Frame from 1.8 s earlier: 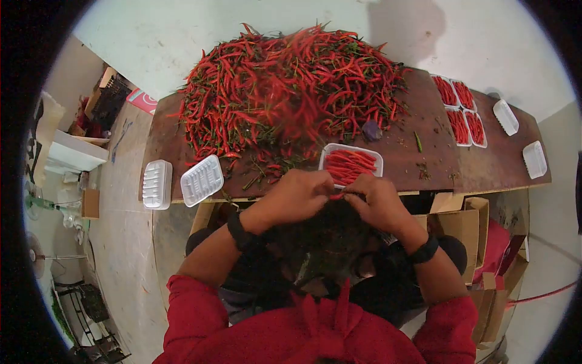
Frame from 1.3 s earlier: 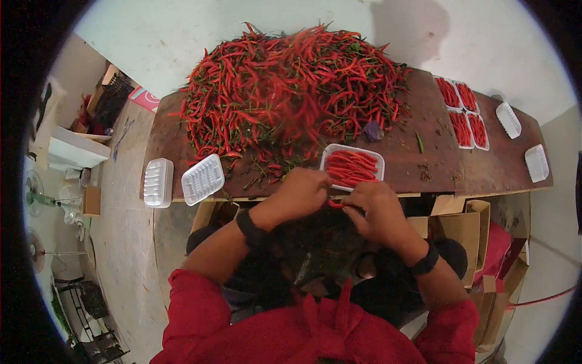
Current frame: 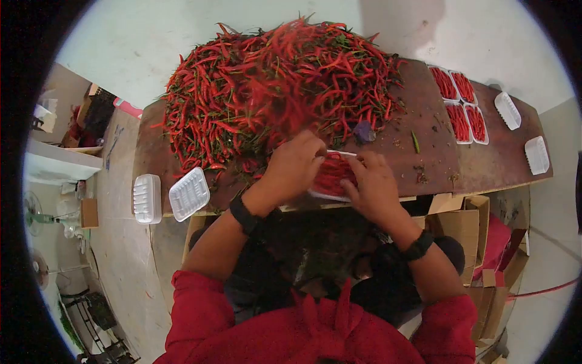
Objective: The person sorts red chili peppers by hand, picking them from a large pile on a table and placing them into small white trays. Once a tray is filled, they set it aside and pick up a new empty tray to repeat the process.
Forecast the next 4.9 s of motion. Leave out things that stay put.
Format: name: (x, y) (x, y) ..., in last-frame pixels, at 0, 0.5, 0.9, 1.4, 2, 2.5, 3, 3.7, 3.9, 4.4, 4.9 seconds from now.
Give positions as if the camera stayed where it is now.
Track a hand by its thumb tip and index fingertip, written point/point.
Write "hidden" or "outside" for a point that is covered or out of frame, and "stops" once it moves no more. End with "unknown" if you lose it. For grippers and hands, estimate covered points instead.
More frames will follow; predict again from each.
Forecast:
left hand: (319, 160)/(320, 151) (324, 156)/(324, 149) (325, 158)/(326, 151) (326, 153)/(327, 147) (328, 159)/(325, 154) (317, 147)/(314, 146) (324, 160)/(325, 154) (320, 153)/(318, 149) (316, 149)/(314, 146) (317, 157)/(319, 157) (318, 157)/(320, 155)
right hand: (348, 182)/(351, 157) (345, 184)/(347, 161) (345, 184)/(347, 163) (345, 181)/(348, 153) (341, 181)/(342, 155) (341, 182)/(345, 159) (341, 182)/(343, 161) (341, 181)/(344, 161) (340, 181)/(344, 160) (343, 170)/(335, 158) (342, 171)/(334, 156)

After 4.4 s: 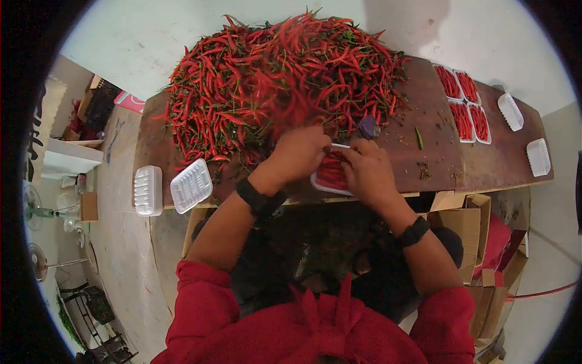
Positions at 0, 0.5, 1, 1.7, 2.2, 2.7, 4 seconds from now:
right hand: (348, 164)/(341, 151) (346, 165)/(339, 150) (346, 165)/(341, 150) (344, 157)/(343, 148) (340, 153)/(338, 147) (353, 151)/(353, 143) (348, 167)/(342, 155)

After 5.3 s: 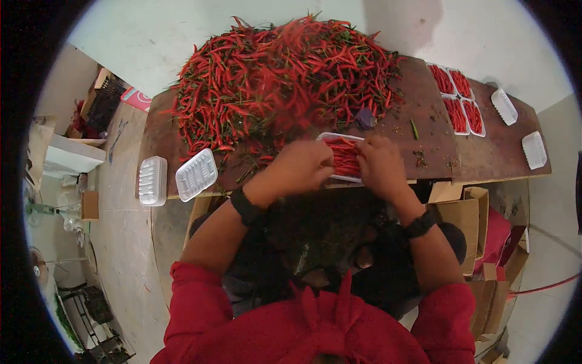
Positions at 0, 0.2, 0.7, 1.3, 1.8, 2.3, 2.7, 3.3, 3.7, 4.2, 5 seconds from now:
left hand: (327, 176)/(331, 165) (332, 149)/(334, 141) (338, 137)/(339, 133) (343, 136)/(345, 129) (340, 137)/(342, 133) (336, 150)/(334, 141) (327, 137)/(328, 130) (333, 136)/(336, 128) (332, 130)/(336, 124) (331, 129)/(334, 124) (337, 131)/(340, 124)
right hand: (363, 158)/(361, 147) (363, 159)/(362, 148) (369, 154)/(367, 142) (370, 150)/(370, 142) (371, 151)/(371, 144) (373, 148)/(375, 142) (371, 152)/(372, 143) (367, 149)/(368, 143) (365, 148)/(366, 141) (360, 148)/(359, 142) (362, 146)/(361, 139)

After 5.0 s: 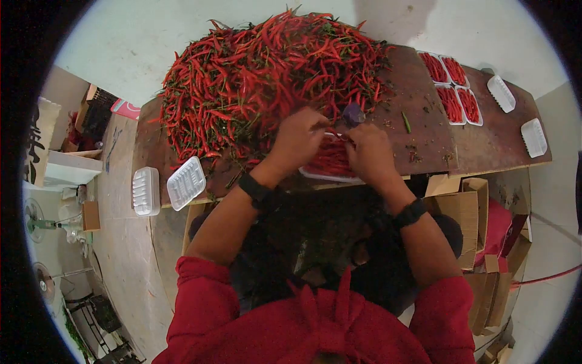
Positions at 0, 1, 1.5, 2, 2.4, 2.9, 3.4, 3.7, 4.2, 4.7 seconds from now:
left hand: (322, 130)/(324, 123) (318, 143)/(321, 137) (321, 140)/(323, 137) (349, 164)/(353, 131) (350, 165)/(358, 134) (356, 163)/(356, 134) (359, 165)/(357, 134) (358, 167)/(358, 132) (356, 167)/(358, 135) (339, 138)/(330, 106)
right hand: (350, 144)/(349, 137) (349, 146)/(348, 144) (358, 147)/(356, 141) (340, 151)/(349, 125) (330, 157)/(337, 127) (373, 173)/(373, 165) (372, 174)/(369, 167) (371, 172)/(368, 167) (367, 165)/(365, 150) (351, 176)/(359, 134)

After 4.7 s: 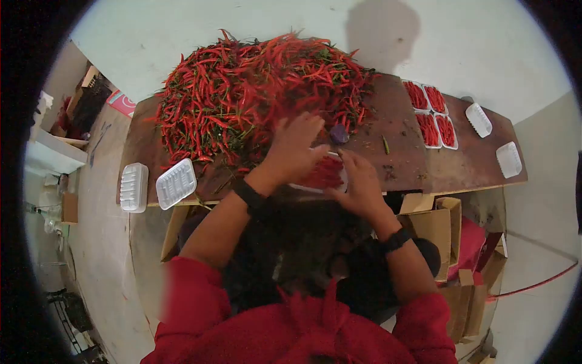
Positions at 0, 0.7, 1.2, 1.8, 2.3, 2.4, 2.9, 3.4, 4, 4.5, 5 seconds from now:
white tray filled with red chilies: (319, 172) (318, 172) (456, 149) (447, 173) (442, 170) stops
empty white plastic tray: (176, 184) (176, 184) (176, 184) (176, 184) (176, 184) (176, 184) (176, 184) (176, 184) (174, 183) (235, 160) (342, 165)
left hand: (326, 153)/(320, 124) (290, 162)/(290, 147) (294, 168)/(296, 152) (291, 177)/(293, 162) (294, 179)/(300, 164) (295, 179)/(300, 164) (290, 183)/(296, 168) (278, 182)/(281, 165) (194, 193)/(187, 183) (251, 192)/(250, 187) (318, 193)/(324, 184)
right hand: (333, 189)/(343, 152) (322, 193)/(332, 151) (435, 168)/(464, 139) (432, 179)/(456, 175) (430, 177)/(451, 169) (431, 178)/(451, 170) (440, 179)/(451, 178) (444, 175)/(451, 175) (318, 197)/(319, 164) (310, 173)/(308, 166) (370, 161)/(368, 146)

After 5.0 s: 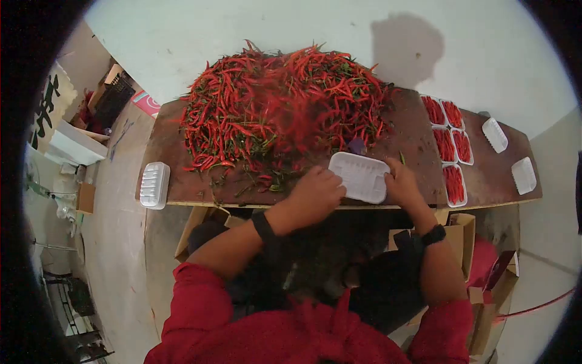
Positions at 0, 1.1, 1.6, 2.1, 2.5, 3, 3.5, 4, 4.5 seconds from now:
empty white plastic tray: (359, 177) (347, 174) (349, 174) (341, 173) (341, 173) (341, 173) (339, 174) (329, 169) (328, 179)
small red chili pepper: hidden (300, 192) (304, 193) (308, 193) (314, 195) (316, 193) (350, 170) (345, 167) (339, 169)
left hand: (334, 202)/(340, 194) (291, 222)/(295, 210) (298, 208)/(303, 194) (299, 204)/(299, 193) (308, 203)/(309, 192) (314, 200)/(311, 195) (317, 201)/(318, 190) (305, 194)/(308, 187) (297, 199)/(303, 191)
right hand: (386, 174)/(385, 160) (351, 183)/(354, 167) (342, 190)/(344, 177) (319, 195)/(320, 187) (321, 189)/(322, 187) (322, 196)/(323, 189) (348, 174)/(347, 166) stops

